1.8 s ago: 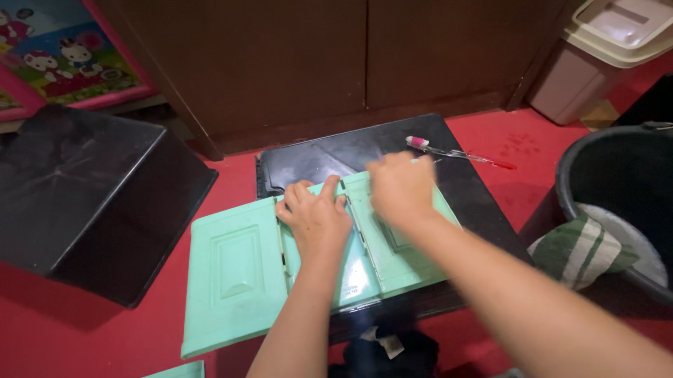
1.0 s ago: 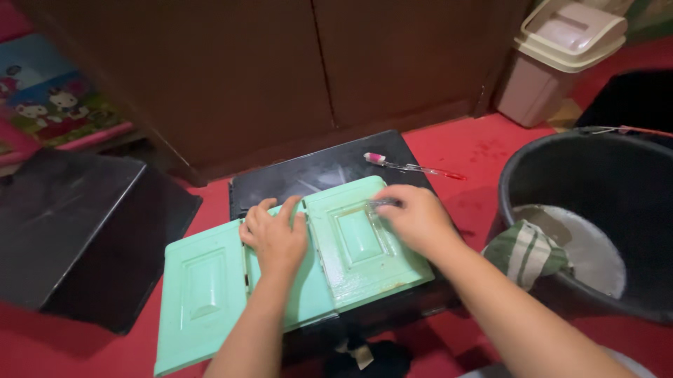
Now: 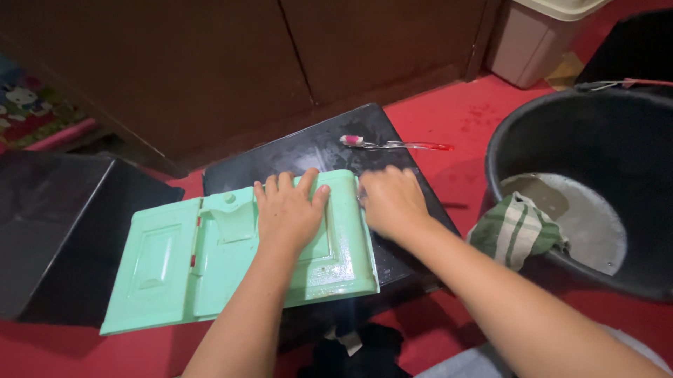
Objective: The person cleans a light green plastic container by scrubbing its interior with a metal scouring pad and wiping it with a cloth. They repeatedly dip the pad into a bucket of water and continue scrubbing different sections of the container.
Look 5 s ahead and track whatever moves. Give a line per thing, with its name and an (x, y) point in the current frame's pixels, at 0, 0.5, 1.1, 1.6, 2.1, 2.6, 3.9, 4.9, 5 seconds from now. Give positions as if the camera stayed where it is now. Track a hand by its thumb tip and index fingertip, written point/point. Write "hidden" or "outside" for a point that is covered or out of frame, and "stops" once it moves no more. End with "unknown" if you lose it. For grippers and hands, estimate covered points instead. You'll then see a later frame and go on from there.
light green plastic drawer panel: (244, 248) (244, 251) (243, 258) (243, 258) (242, 258) (242, 260) (242, 263) stops
metal scouring pad: (366, 195) (356, 177) (348, 174) (352, 179) (360, 200) (378, 254) (369, 219) (344, 266) (356, 268)
right hand: (364, 201)/(364, 197) (352, 181)/(354, 176) (345, 178)/(345, 174) (347, 187)/(348, 183) (358, 205)/(357, 203) (375, 256)/(371, 251) (371, 226)/(370, 224) (355, 269)/(348, 262) (364, 272)/(358, 265)

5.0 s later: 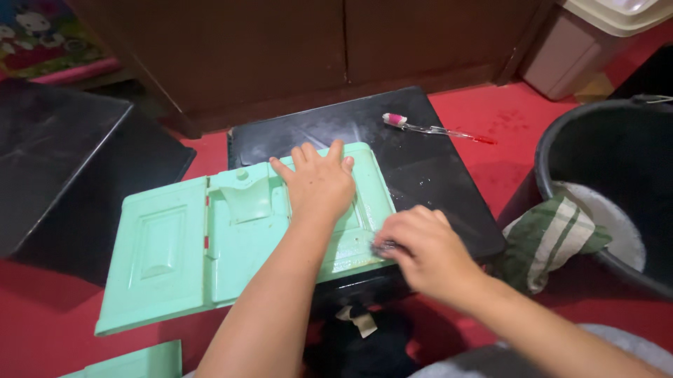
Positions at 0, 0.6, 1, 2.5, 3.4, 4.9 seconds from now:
light green plastic drawer panel: (254, 232) (256, 231) (272, 237) (262, 237) (265, 242) (259, 245)
metal scouring pad: (386, 248) (396, 256) (372, 265) (491, 322) stops
green and white striped cloth: (551, 242) (551, 242) (551, 242) (549, 204) (342, 144) (316, 195)
left hand: (348, 160)/(337, 147) (349, 159)/(339, 151) (349, 170)/(347, 141) (307, 166)/(309, 147) (344, 133)/(339, 101) (306, 229)/(294, 186)
right hand: (389, 254)/(384, 245) (392, 264)/(381, 258) (370, 273)/(361, 271) (559, 161)/(566, 147) (372, 90)/(348, 113) (288, 185)/(284, 166)

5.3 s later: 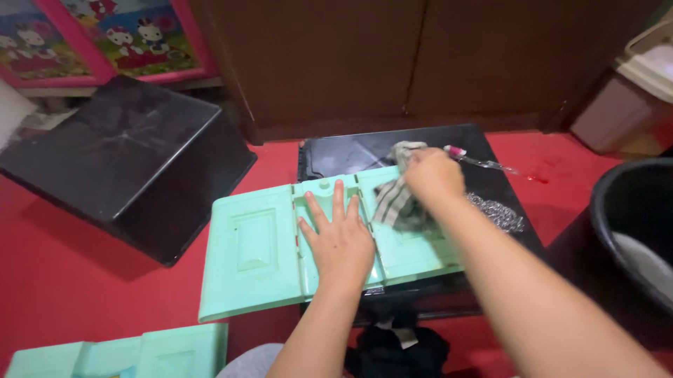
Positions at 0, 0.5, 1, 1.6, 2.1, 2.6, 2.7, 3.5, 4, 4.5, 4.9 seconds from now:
green and white striped cloth: (405, 191) (447, 232) (500, 253) (495, 277) (443, 219) (439, 260) (450, 271) (481, 289) (525, 281) (516, 294) (502, 295)
left hand: (358, 220)/(351, 196) (358, 219)/(353, 196) (355, 224)/(351, 200) (355, 225)/(352, 201) (361, 225)/(357, 199) (361, 223)/(359, 200) (361, 223)/(360, 201) (361, 223)/(357, 198) (360, 220)/(355, 194) (364, 217)/(358, 191) (337, 206)/(339, 183)
right hand: (412, 160)/(411, 154) (453, 216)/(459, 209) (494, 222)/(480, 204) (458, 254)/(451, 246) (396, 208)/(391, 195) (427, 269)/(417, 253) (438, 275)/(427, 262) (468, 288)/(453, 280) (482, 291)/(472, 270) (486, 276)/(475, 254) (507, 264)/(506, 246)

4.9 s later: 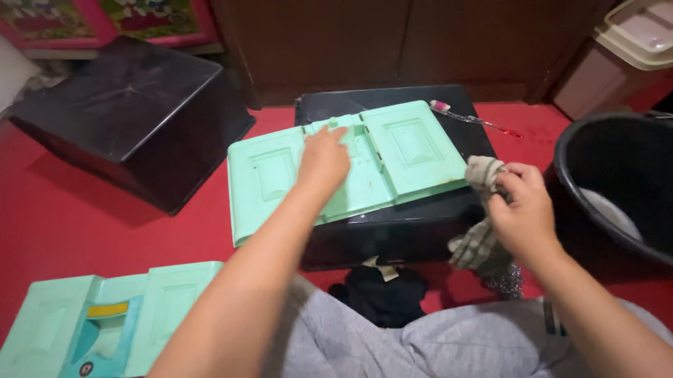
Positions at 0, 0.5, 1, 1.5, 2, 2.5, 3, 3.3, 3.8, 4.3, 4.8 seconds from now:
light green plastic drawer panel: (349, 168) (343, 162) (350, 163) (329, 150) (325, 124) (360, 162) (359, 167) (363, 165) (354, 170) (354, 169) (356, 165)
green and white striped cloth: (484, 218) (357, 185) (374, 228) (451, 209) (484, 196) (508, 216) (556, 123) (413, 135) (390, 168) (377, 176) (374, 175)
left hand: (339, 148)/(341, 129) (268, 176)/(221, 155) (268, 174)/(221, 174) (239, 165)/(236, 171) (113, 112)/(162, 104) (202, 166)/(232, 136) (222, 170)/(237, 112) (236, 170)/(241, 107) (235, 172)/(237, 115) (235, 172)/(238, 117) (237, 172)/(233, 121)
right hand: (490, 192)/(489, 176) (353, 135)/(350, 114) (339, 201)/(326, 180) (463, 172)/(452, 157) (498, 147)/(478, 126) (506, 158)/(496, 117) (555, 71)/(548, 22) (412, 94)/(393, 67) (361, 124)/(342, 102) (338, 136)/(321, 119) (324, 141)/(317, 138)

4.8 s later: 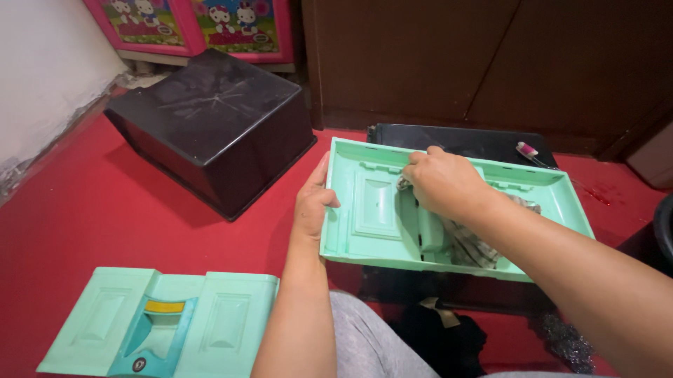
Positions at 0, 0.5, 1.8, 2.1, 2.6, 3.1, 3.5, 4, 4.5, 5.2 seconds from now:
light green plastic drawer panel: (452, 212) (451, 212) (449, 212) (456, 209) (449, 209) (453, 217) (451, 215) (441, 216) (430, 213) (429, 215)
green and white striped cloth: (471, 226) (471, 233) (480, 219) (487, 214) (461, 233) (512, 237) (487, 222) (479, 224) (533, 230) (532, 256)
left hand: (335, 201)/(335, 152) (333, 200)/(333, 154) (334, 198)/(332, 153) (334, 198)/(332, 152) (331, 198)/(331, 151) (330, 199)/(334, 150) (331, 200)/(335, 152) (327, 202)/(328, 160) (326, 201)/(329, 158) (322, 199)/(312, 161)
right hand: (423, 184)/(414, 180) (428, 223)/(410, 218) (434, 250)/(421, 252) (445, 167)/(441, 169) (426, 212)/(412, 206) (495, 191)/(483, 189) (414, 219)/(404, 200) (473, 183)/(467, 172) (532, 192)/(529, 179) (498, 226)/(481, 221)

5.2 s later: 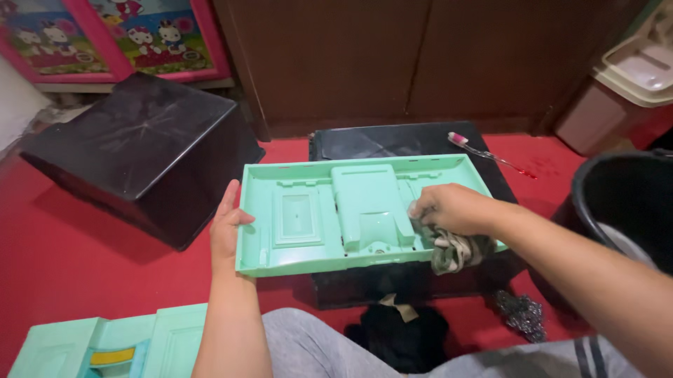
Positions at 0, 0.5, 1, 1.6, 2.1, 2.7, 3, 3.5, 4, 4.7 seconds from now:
light green plastic drawer panel: (368, 214) (366, 209) (365, 201) (375, 219) (384, 222) stops
green and white striped cloth: (454, 242) (445, 227) (443, 211) (493, 237) (512, 149) (362, 196) (566, 195) outside outside outside
left hand: (249, 220)/(237, 182) (249, 223)/(237, 176) (252, 223)/(236, 176) (258, 218)/(252, 182) (321, 170)/(321, 138) (327, 148)/(350, 139) (521, 170)/(506, 149) (543, 226)/(534, 204) (514, 235)/(508, 213) (399, 273)/(402, 234)
right hand: (421, 218)/(406, 216) (401, 203)/(389, 202) (395, 200)/(389, 192) (448, 192)/(455, 200) (551, 77)/(528, 78) (448, 138)/(414, 132) (551, 159)/(531, 127) outside outside (471, 333)/(454, 312)

